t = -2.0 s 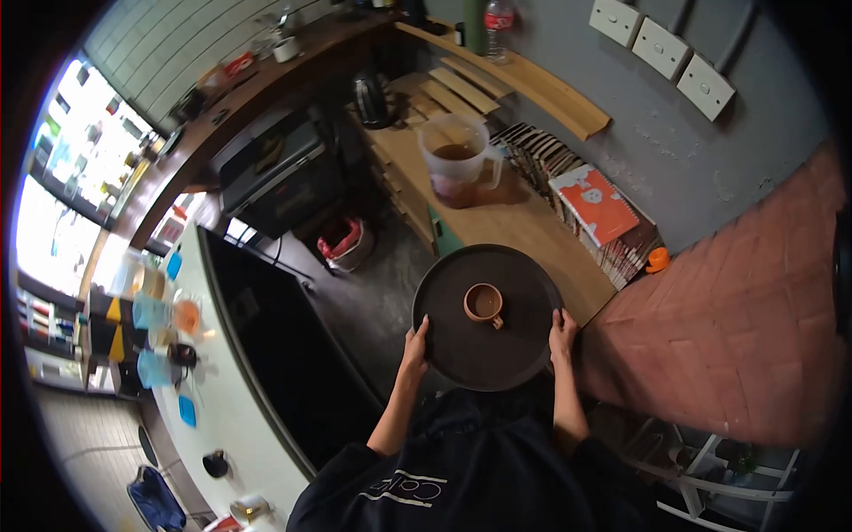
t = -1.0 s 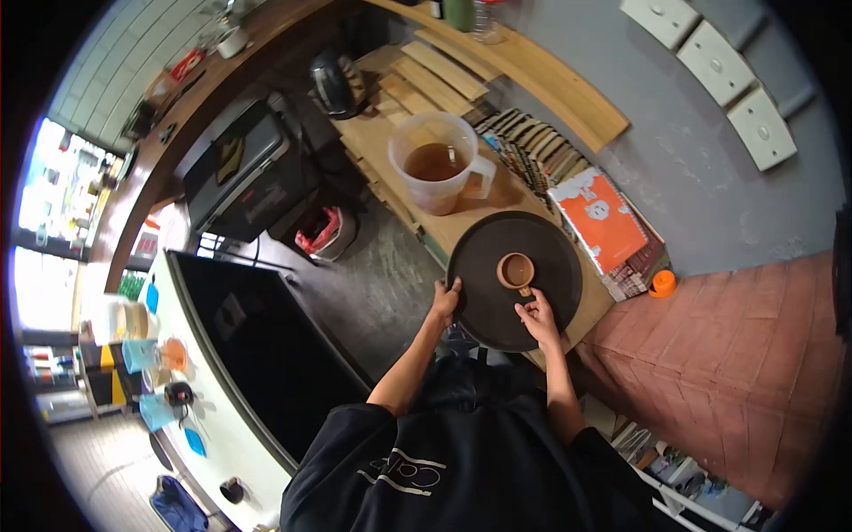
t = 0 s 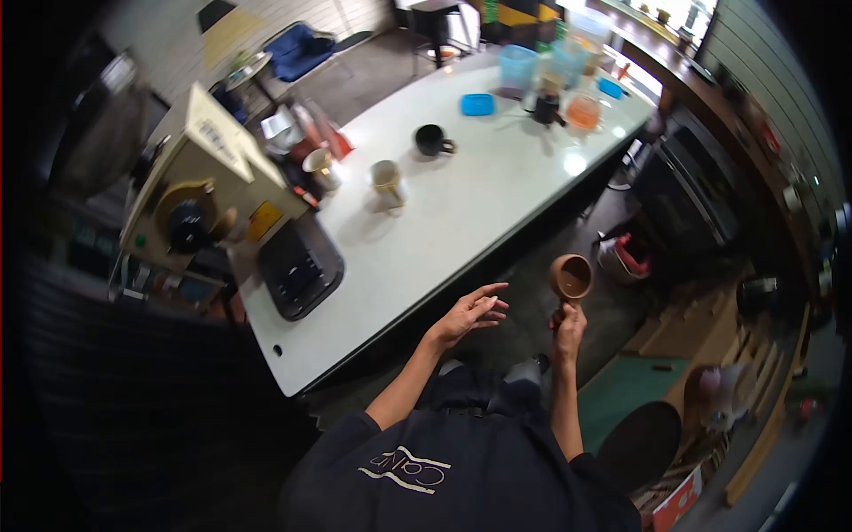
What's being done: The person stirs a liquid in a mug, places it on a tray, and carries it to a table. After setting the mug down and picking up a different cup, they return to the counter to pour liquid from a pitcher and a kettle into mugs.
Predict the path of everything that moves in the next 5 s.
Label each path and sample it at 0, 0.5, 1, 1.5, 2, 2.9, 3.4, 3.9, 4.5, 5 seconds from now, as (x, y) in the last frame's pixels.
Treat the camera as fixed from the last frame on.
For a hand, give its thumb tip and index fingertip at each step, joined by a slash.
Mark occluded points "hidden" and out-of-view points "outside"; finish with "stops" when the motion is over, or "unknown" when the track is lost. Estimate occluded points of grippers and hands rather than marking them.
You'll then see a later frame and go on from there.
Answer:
brown ceramic mug: (571, 277) (429, 255) (422, 233) (399, 234) (375, 226) (354, 210) stops
left hand: (496, 298)/(505, 286) (404, 289)/(394, 265) (431, 251)/(397, 228) (414, 240)/(374, 228) (390, 229)/(356, 221) (368, 211)/(337, 210) (378, 220)/(336, 213) (369, 221)/(333, 213) (357, 205)/(335, 200) (459, 170)/(431, 160)
right hand: (567, 300)/(561, 301) (443, 273)/(445, 276) (443, 243)/(449, 248) (420, 242)/(424, 247) (395, 241)/(399, 242) (403, 201)/(403, 201) (401, 204)/(400, 203) (406, 205)/(405, 202) (457, 152)/(457, 142) (454, 151)/(454, 153)

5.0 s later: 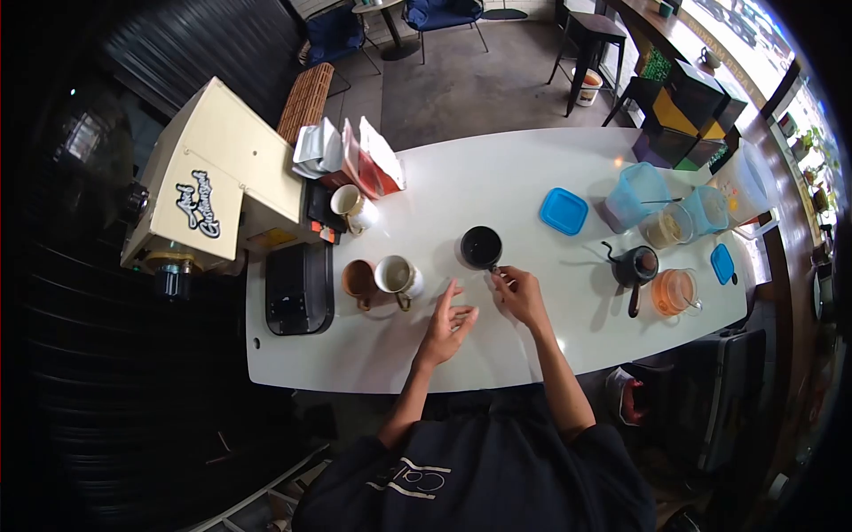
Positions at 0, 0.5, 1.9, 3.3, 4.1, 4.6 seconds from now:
brown ceramic mug: (359, 279) (359, 279) (355, 311) (560, 280) (567, 277) (573, 273)
black mug with wooden handle: (481, 247) (521, 274) (447, 217) stops
left hand: (477, 312)/(459, 276) (508, 295)/(494, 264) (346, 328)/(359, 326) (537, 287)/(538, 303) (550, 284)/(545, 297) (556, 274)/(547, 277)
right hand: (494, 274)/(495, 271) (536, 300)/(537, 299) (464, 231)/(466, 226) (629, 299)/(659, 261) (642, 294)/(658, 259) (639, 295)/(657, 258)

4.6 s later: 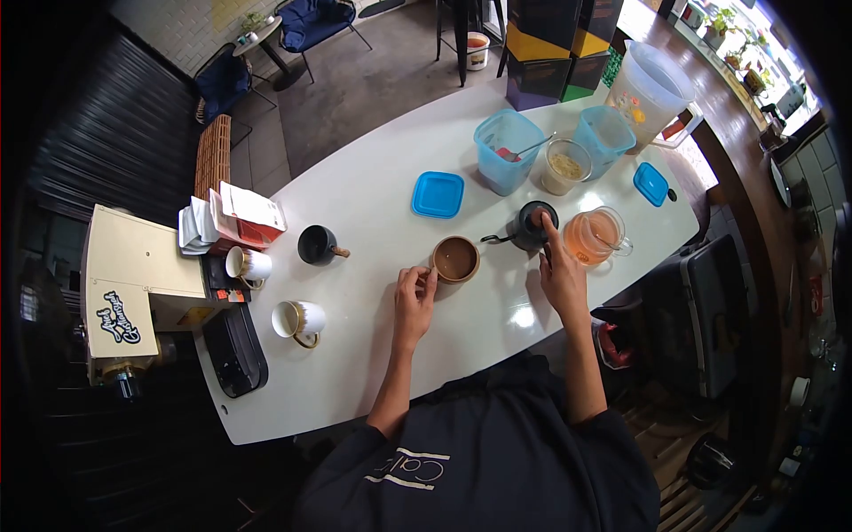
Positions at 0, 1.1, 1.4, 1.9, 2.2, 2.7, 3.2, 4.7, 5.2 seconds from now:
brown ceramic mug: (454, 261) (458, 263) (459, 263) (463, 264) (462, 263) (462, 265) (461, 265) (493, 289) (509, 292)
left hand: (435, 267)/(431, 273) (469, 283)/(442, 243) (470, 283)/(445, 243) (473, 285)/(447, 240) (462, 285)/(438, 249) (444, 281)/(439, 278) (444, 275)/(445, 283) (474, 294)/(472, 294) (486, 294)/(486, 298)
right hand: (544, 257)/(549, 211) (546, 255)/(549, 209) (544, 255)/(549, 210) (545, 253)/(547, 212) (544, 253)/(547, 211) (544, 251)/(552, 209) (541, 255)/(551, 212) (615, 226)/(620, 244) (620, 239)/(624, 260)

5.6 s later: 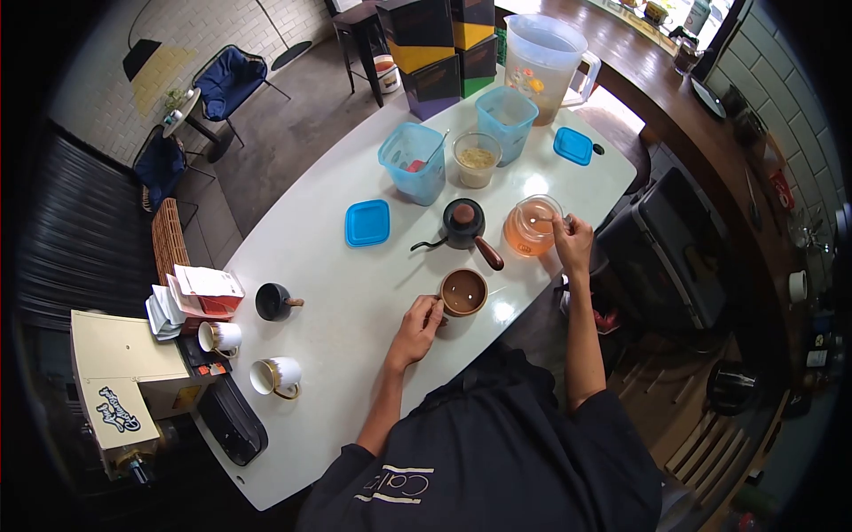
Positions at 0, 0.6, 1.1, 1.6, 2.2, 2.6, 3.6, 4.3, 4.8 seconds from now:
small glass pitcher with spoon: (532, 226) (546, 236) (546, 278) (514, 293) (511, 290) (518, 284) (512, 292) (513, 296) (549, 271)
right hand: (555, 210)/(564, 230) (569, 217)/(577, 233) (561, 254)/(584, 269) (523, 272)/(548, 282) (517, 272)/(543, 274) (525, 265)/(555, 266) (520, 271)/(546, 278) (527, 276)/(548, 290) (569, 251)/(581, 273)

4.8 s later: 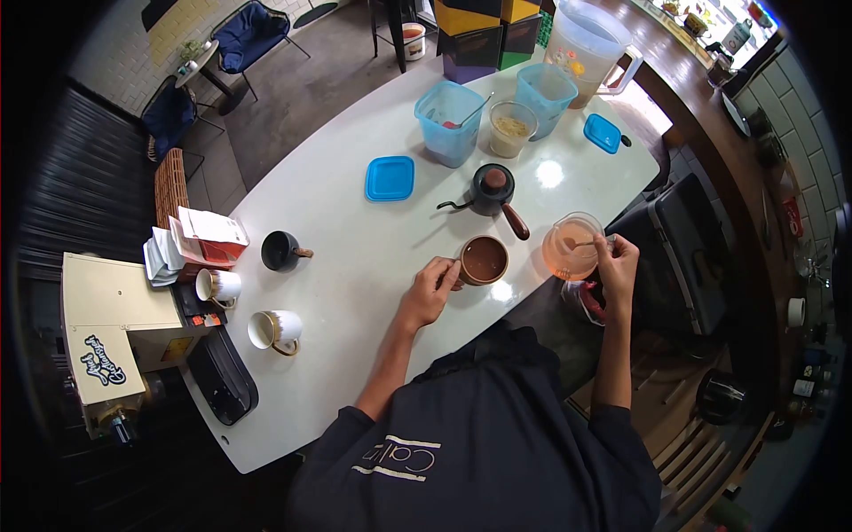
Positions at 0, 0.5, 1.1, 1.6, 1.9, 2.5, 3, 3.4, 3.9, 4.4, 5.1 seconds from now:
round dark serving tray: hidden hidden hidden hidden hidden (545, 523) (545, 523) (539, 521) (499, 497) (477, 433) (442, 405)
brown ceramic mug: (483, 261) (445, 262) (425, 261) (420, 264) (420, 264) (420, 264) (420, 264) (420, 264) (420, 264) (420, 264) (417, 256)
small glass pitcher with spoon: (574, 247) (566, 214) (553, 191) (551, 200) stops
left hand: (457, 262)/(461, 268) (418, 266)/(421, 273) (400, 269)/(402, 275) (390, 294)/(386, 286) (346, 363)/(348, 352) (497, 517)/(489, 514) (608, 487)/(601, 486) (604, 485)/(596, 482) (555, 515)/(534, 503) (488, 489)/(476, 476) (462, 484)/(447, 470)
right hand: (595, 231)/(603, 255) (589, 199)/(594, 222) (577, 178)/(581, 200) (610, 173)/(618, 175) (458, 207)/(462, 197) (413, 493)/(414, 493) (533, 512)/(536, 506) (529, 513)/(524, 513) (480, 475)/(476, 488) (497, 371)/(485, 371) (420, 281)/(406, 233)

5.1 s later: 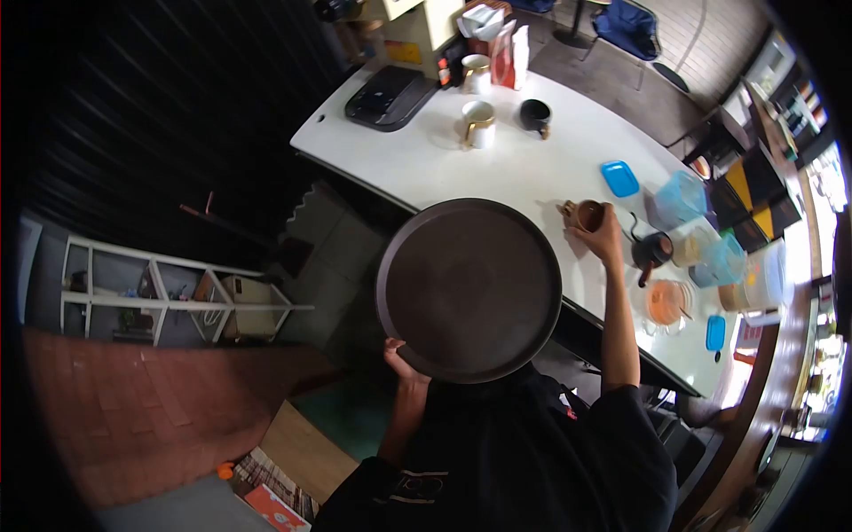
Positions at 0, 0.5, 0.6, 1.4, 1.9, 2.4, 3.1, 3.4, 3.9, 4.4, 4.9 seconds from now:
round dark serving tray: (469, 290) (434, 255) (422, 249) (280, 222) (247, 179) (261, 127) (314, 64) (342, 51) (398, 22) (452, 6) outside
brown ceramic mug: (588, 217) (472, 191) (431, 200) (277, 210) (246, 171) (260, 123) (312, 61) (340, 47) (396, 20) (451, 3) outside
left hand: (394, 339)/(409, 316) (372, 308)/(382, 288) (365, 308)/(372, 285) (262, 291)/(261, 275) (211, 219)/(217, 204) (221, 153)/(231, 145) (283, 63)/(295, 61) (312, 45)/(324, 43) (371, 15)/(385, 17) outside outside
right hand: (571, 227)/(600, 203) (470, 215)/(472, 164) (435, 221)/(427, 168) (274, 179)/(280, 148) (280, 124)/(281, 134) (290, 94)/(292, 98) (333, 54)/(343, 55) (362, 46)/(370, 46) (413, 17)/(420, 18) (464, 3)/(466, 5) outside

